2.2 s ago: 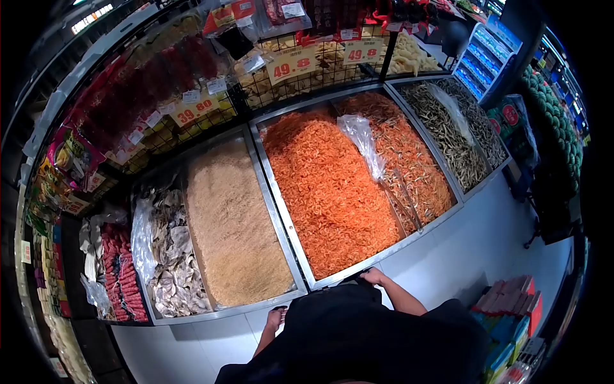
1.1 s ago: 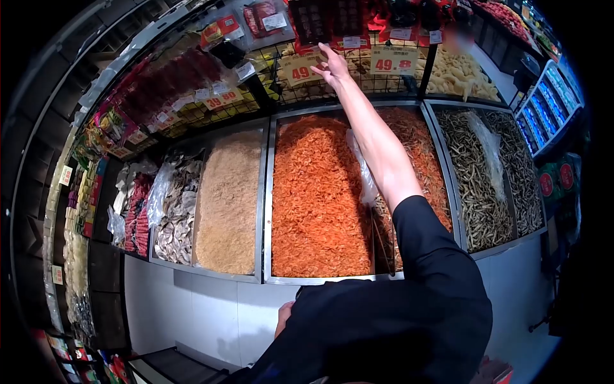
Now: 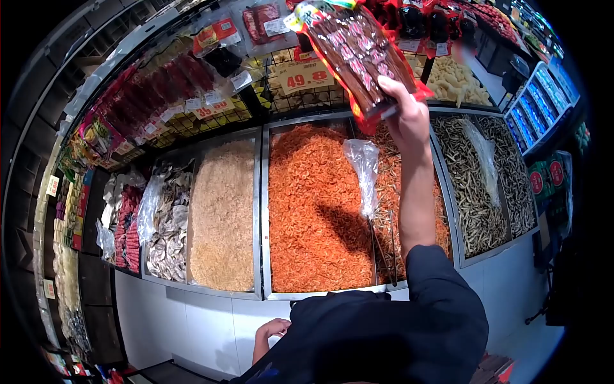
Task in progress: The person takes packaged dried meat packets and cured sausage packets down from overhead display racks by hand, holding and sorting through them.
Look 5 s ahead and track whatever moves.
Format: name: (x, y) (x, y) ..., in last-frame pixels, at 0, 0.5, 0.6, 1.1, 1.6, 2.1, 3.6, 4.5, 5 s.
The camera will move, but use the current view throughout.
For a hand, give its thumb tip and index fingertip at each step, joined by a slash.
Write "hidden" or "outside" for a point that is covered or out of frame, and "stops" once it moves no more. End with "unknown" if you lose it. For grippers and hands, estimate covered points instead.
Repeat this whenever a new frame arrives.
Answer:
red-edged dried meat packet: (357, 60) (358, 238) (361, 247) (402, 247) (398, 244) (394, 246) hidden hidden hidden
red-edged dried meat packet: hidden (312, 25) (312, 25) (312, 23) (320, 26) (314, 54) (373, 242) (397, 250) (393, 252)
left hand: (290, 325)/(292, 330) (302, 158)/(305, 150) (314, 108)/(315, 90) (311, 35)/(288, 27) (320, 29)/(307, 30) (298, 45)/(305, 46) (365, 247)/(362, 233) (313, 29)/(291, 22) (315, 20)/(316, 25)
right hand: (387, 88)/(377, 82) (370, 248)/(366, 240) (371, 260)/(367, 252) (410, 262)/(408, 254) (407, 257)/(404, 249) (402, 256)/(398, 249) (372, 256)/(370, 245) (390, 265)/(393, 253) (389, 263)/(388, 253)

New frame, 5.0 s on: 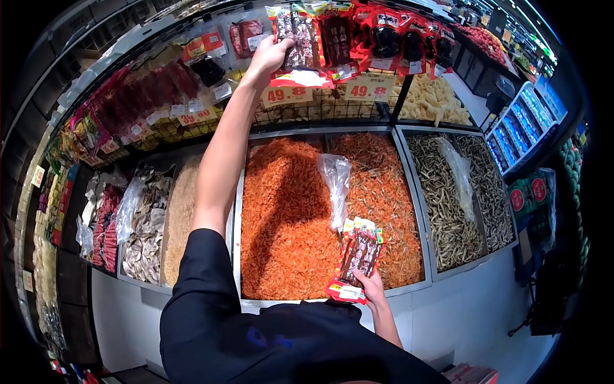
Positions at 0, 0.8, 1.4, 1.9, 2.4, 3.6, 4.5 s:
red-edged dried meat packet: (296, 45) (327, 258) (347, 259) (373, 269) (375, 269) (364, 271) hidden
red-edged dried meat packet: (338, 40) (338, 40) (338, 40) (334, 40) (333, 37) (346, 104) (327, 263)
left hand: (293, 38)/(294, 43) (306, 253)/(314, 247) (336, 257)/(332, 255) (325, 56)/(304, 42) (339, 48)/(318, 44) (337, 102)/(340, 97) (307, 262)/(313, 258)
right hand: (355, 273)/(355, 263) (331, 266)/(334, 254) (350, 268)/(352, 255) (375, 278)/(372, 270) (375, 278)/(373, 271) (367, 280)/(364, 272) (331, 269)/(341, 253)

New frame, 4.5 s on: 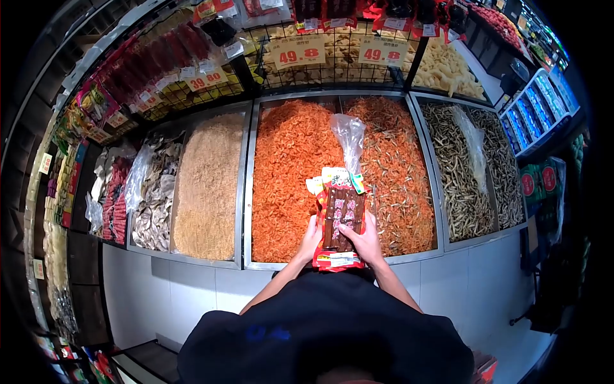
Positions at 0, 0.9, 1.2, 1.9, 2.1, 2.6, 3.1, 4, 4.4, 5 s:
red-edged dried meat packet: hidden (335, 220) (317, 184) (317, 6) (321, 2) (324, 3) (325, 1) (313, 0) outside outside
red-edged dried meat packet: (342, 219) (370, 230) (383, 232) (379, 232) (380, 232) (381, 233) (381, 232) (380, 233) (380, 234) (374, 233)
left hand: (320, 221)/(326, 217) (338, 226)/(337, 215) (310, 189)/(311, 179) (304, 10)/(303, 7) (304, 8)/(303, 5) (303, 9)/(301, 6) (304, 6)/(302, 3) outside outside/(289, 6) (341, 150)/(344, 157)
right hand: (345, 227)/(356, 211) (370, 237)/(367, 225) (382, 238)/(374, 231) (378, 240)/(370, 233) (377, 241)/(371, 231) (377, 241)/(371, 233) (377, 241)/(370, 232) (379, 241)/(371, 233) (378, 241)/(372, 234) (373, 242)/(367, 234)

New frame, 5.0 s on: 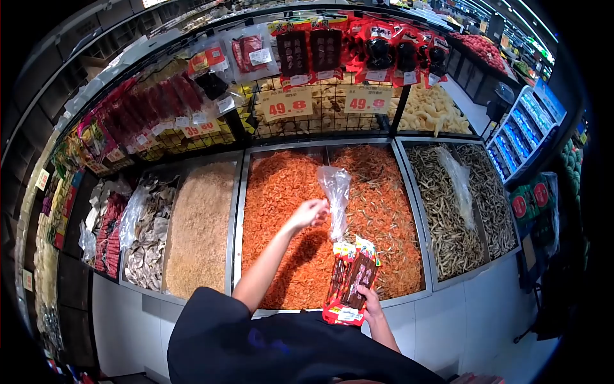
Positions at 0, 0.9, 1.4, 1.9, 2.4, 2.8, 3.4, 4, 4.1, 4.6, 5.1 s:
red-edged dried meat packet: (338, 278) (324, 269) (319, 140) (337, 72) (337, 70) (327, 58) (327, 52) stops
red-edged dried meat packet: hidden hidden hidden hidden hidden hidden hidden hidden hidden (318, 275) (293, 135)
red-edged dried meat packet: (357, 282) (350, 273) (361, 277) (359, 280) (359, 278) (361, 280) (358, 280) (335, 273) (336, 274) (345, 274) (364, 273)
left hand: (326, 203)/(329, 210) (326, 262)/(328, 259) (320, 125)/(309, 95) (340, 56)/(331, 29) (341, 54)/(331, 29) (327, 46)/(323, 26) (347, 182)/(344, 170) (324, 263)/(314, 243) (323, 265)/(322, 248) (321, 266)/(312, 245) (292, 112)/(281, 89)
right hand: (358, 289)/(352, 282) (348, 280)/(348, 269) (360, 285)/(359, 275) (359, 286)/(357, 274) (359, 285)/(357, 276) (360, 285)/(358, 277) (357, 286)/(356, 277) (334, 279)/(334, 271) (335, 279)/(335, 272) (342, 281)/(342, 273) (362, 279)/(361, 270)

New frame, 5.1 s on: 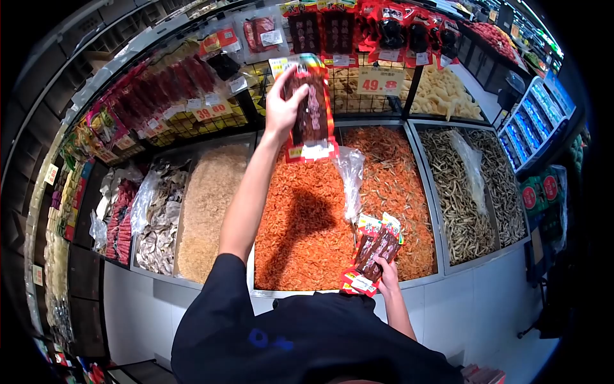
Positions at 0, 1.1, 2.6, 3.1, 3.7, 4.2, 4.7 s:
red-edged dried meat packet: (309, 110) (310, 52) (304, 36) stops
red-edged dried meat packet: (378, 253) (374, 260) (351, 255) (384, 246) (373, 254) stops
red-edged dried meat packet: (366, 250) (360, 252) (334, 250) (329, 167) (351, 50) (346, 49) (344, 45)
left hand: (307, 88)/(296, 67) (308, 29)/(299, 9) (341, 248)/(343, 234) (331, 155)/(326, 134) (359, 31)/(344, 5) (354, 30)/(344, 5) (349, 26)/(341, 6)
right hand: (376, 259)/(375, 250) (372, 264)/(371, 256) (354, 259)/(352, 252) (388, 248)/(384, 241) (376, 257)/(373, 250) unknown

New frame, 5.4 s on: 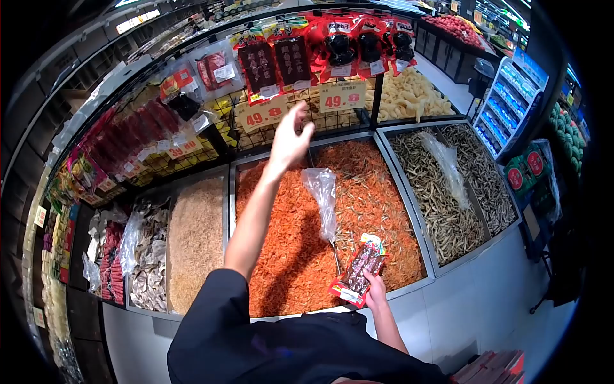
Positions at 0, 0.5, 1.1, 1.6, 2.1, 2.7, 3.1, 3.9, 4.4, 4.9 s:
red-edged dried meat packet: (362, 271) (339, 266) (334, 276) (331, 279) (331, 279) (330, 279) (330, 280) (330, 282) (329, 284) (315, 281)
left hand: (312, 126)/(303, 105) (154, 363)/(206, 381) (129, 370)/(188, 379) (127, 376)/(188, 382) (129, 378)/(187, 381) (127, 375)/(186, 376) (132, 378)/(191, 380) (135, 378)/outside (294, 268)/(301, 276) (314, 264)/(311, 248)
right hand: (365, 272)/(362, 267) (342, 271)/(338, 267) (337, 279)/(333, 274) (334, 281)/(329, 276) (334, 282)/(330, 277) (332, 282)/(328, 278) (333, 282)/(329, 278) (333, 282)/(329, 278) (333, 283)/(328, 276) (320, 284)/(316, 278)

